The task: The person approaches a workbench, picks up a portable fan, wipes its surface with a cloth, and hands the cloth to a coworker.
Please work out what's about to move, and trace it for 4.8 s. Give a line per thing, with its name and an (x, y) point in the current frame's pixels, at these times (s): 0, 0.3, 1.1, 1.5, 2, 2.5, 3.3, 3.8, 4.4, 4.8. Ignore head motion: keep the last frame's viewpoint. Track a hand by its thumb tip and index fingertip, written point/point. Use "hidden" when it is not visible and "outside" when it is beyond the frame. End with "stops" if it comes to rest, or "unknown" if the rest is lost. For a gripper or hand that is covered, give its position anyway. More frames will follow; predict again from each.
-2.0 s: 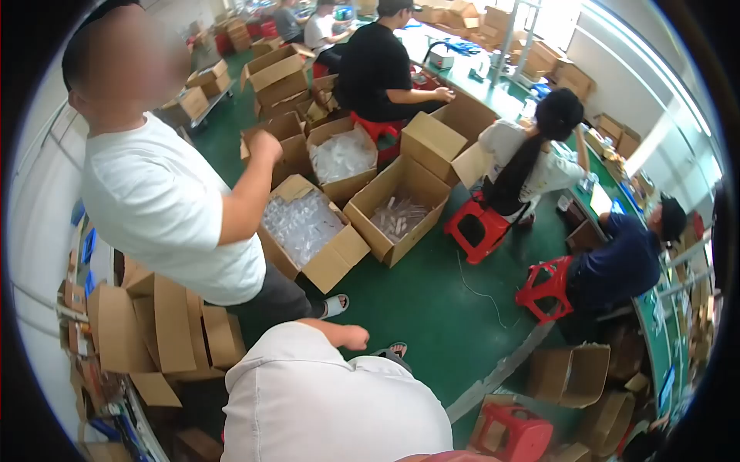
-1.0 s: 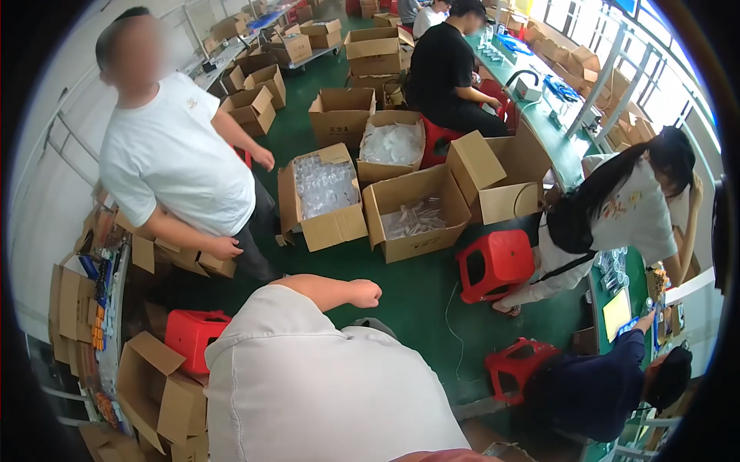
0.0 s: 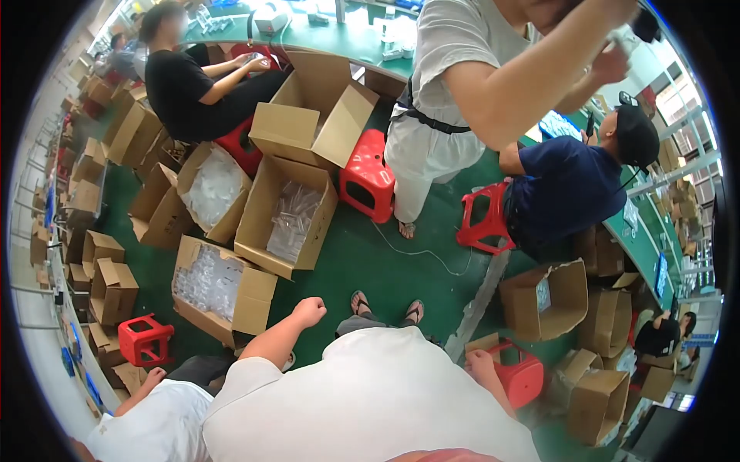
left hand: (321, 312)/(320, 313) (313, 314)/(312, 315) (331, 277)/(328, 275) (313, 120)/(308, 125) (387, 87)/(386, 90) (527, 97)/(527, 100) (565, 90)/(563, 94) (537, 51)/(537, 56) (494, 65)/(493, 67) (404, 123)/(399, 127)
right hand: (469, 357)/(467, 359) (453, 377)/(451, 379) (420, 392)/(418, 395) (410, 295)/(407, 300) (429, 308)/(426, 313) (473, 272)/(470, 276) (486, 257)/(484, 262) (504, 213)/(502, 217) (507, 168)/(505, 170) (504, 154)/(502, 157)

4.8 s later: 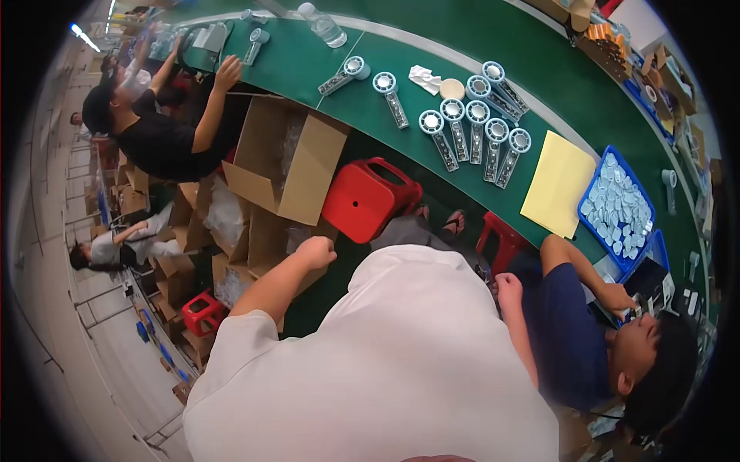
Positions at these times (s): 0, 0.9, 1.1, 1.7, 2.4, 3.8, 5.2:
light blue portable fan: (346, 75) (346, 75) (346, 75) (346, 75) (346, 75) (346, 75) (335, 37)
left hand: (333, 255)/(329, 255) (363, 188)/(364, 188) (357, 170)/(358, 171) (359, 203)/(359, 203) (365, 214)/(362, 212) (336, 174)/(337, 174) (330, 28)/(330, 15)
right hand: (498, 280)/(494, 281) (503, 266)/(501, 268) (497, 259)/(496, 263) (495, 247)/(492, 250) (491, 258)/(487, 260) (465, 233)/(463, 237) (472, 225)/(470, 224)

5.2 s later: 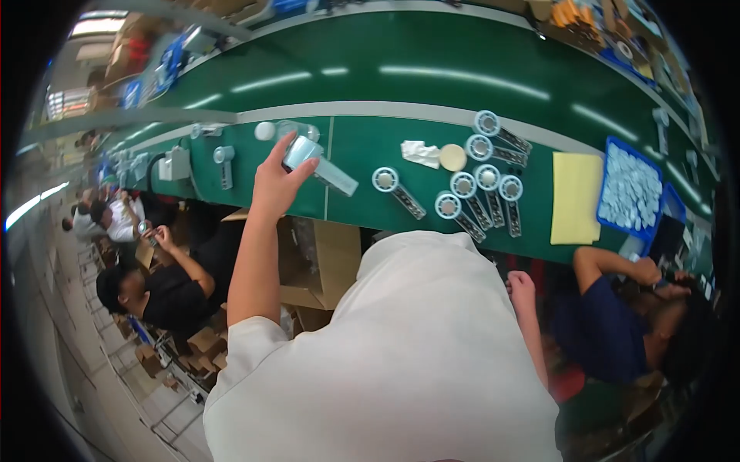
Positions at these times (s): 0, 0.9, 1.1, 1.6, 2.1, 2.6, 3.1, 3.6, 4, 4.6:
light blue portable fan: (318, 164) (474, 227) (482, 228) (482, 235) (469, 236) (468, 240) (475, 251) (465, 252) (445, 263) (462, 270)
left hand: (312, 166)/(299, 142) (418, 200)/(439, 182) (434, 220)/(443, 181) (443, 259)/(449, 186) (420, 196)/(440, 222) (416, 190)/(444, 214) (410, 207)/(441, 238) (410, 221)/(438, 239) (438, 267)/(441, 236) (442, 280)/(451, 227)
right hand: (510, 276)/(507, 274) (555, 234)/(512, 200) (560, 233)/(516, 199) (569, 231)/(516, 205) (543, 209)/(493, 211) (551, 218)/(495, 213) (550, 223)/(497, 217) (530, 240)/(492, 241) (492, 275)/(483, 256) (531, 293)/(515, 264)

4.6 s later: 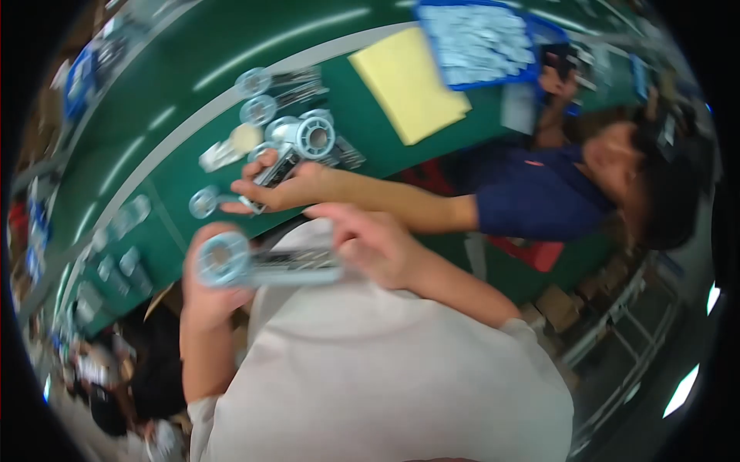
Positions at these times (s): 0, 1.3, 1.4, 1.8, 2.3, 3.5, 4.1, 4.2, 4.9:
light blue portable fan: (264, 262) (267, 266) (277, 264) outside (187, 410) (411, 129) (410, 60) (393, 52) (301, 92)
left hand: (240, 291)/(221, 231) (261, 299)/(223, 240) (271, 296)/(242, 237) (296, 301)/(273, 250) (250, 305)/(212, 273) (206, 249)/(199, 244) (174, 205)/(158, 209) stops
right hand: (339, 246)/(315, 217) (352, 239)/(324, 214) (337, 265)/(314, 220) (331, 288)/(305, 245) (330, 250)/(306, 220) (394, 165)/(408, 152) (376, 95)/(405, 89) (377, 94)/(404, 86) (374, 100)/(409, 83)

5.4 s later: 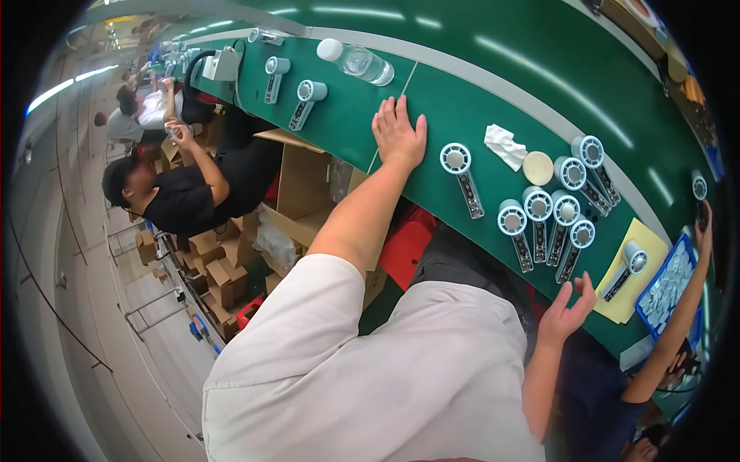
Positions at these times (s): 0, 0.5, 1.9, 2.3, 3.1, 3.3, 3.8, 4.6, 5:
light blue portable fan: (306, 102) (306, 102) (306, 102) (306, 102) (370, 157) (458, 221) (505, 294) (486, 293) (500, 290)
left hand: (422, 119)/(399, 100) (420, 120)/(397, 99) (421, 119)/(398, 98) (342, 113)/(334, 96) (327, 130)/(347, 120) (406, 192)/(433, 173) (442, 227)/(489, 247) (409, 198)/(491, 218) (411, 203)/(499, 230)
right hand: (569, 287)/(584, 275) (523, 284)/(525, 298) (510, 274)/(513, 283) (485, 227)/(488, 235) (484, 209)/(474, 201) (531, 248)/(507, 217) (618, 337)/(573, 269) (624, 359)/(576, 256) (631, 318)/(584, 245)

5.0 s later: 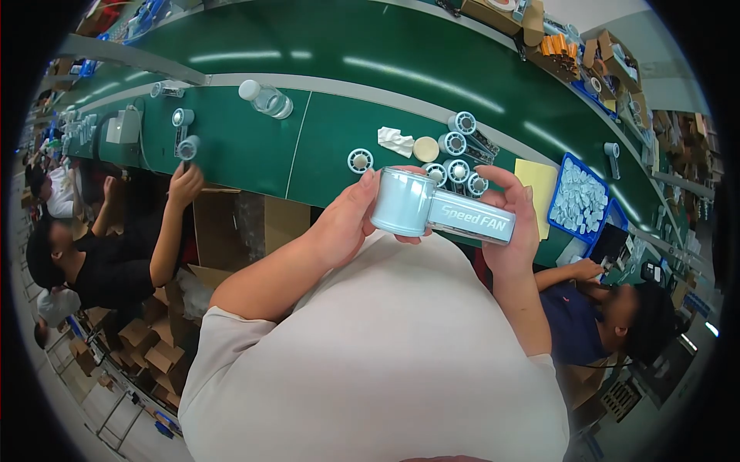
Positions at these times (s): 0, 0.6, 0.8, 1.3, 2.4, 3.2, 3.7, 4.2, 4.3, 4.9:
light blue portable fan: (439, 211) (437, 235) (433, 243) (431, 226) (298, 151) (360, 186) (379, 196) (378, 197) (381, 199) (381, 204)
small white cloth: (395, 141) (395, 141) (395, 141) (395, 141) (385, 135) (360, 157) (455, 127) (461, 175) (404, 206) (440, 128)
left hand: (376, 166)/(423, 178) (405, 248)/(421, 194) (395, 238)/(408, 200) (402, 244)/(398, 158) (289, 159)/(290, 152) (349, 215)/(346, 178) (362, 234)/(367, 191) (363, 232)/(369, 194) stops
right hand: (526, 185)/(478, 166) (526, 215)/(504, 186) (527, 222)/(513, 189) (515, 208)/(509, 178) (386, 136)/(388, 131) (375, 154)/(369, 146) (483, 134)/(480, 128) (470, 180)/(468, 167) (415, 207)/(412, 197) (451, 140)/(450, 132)

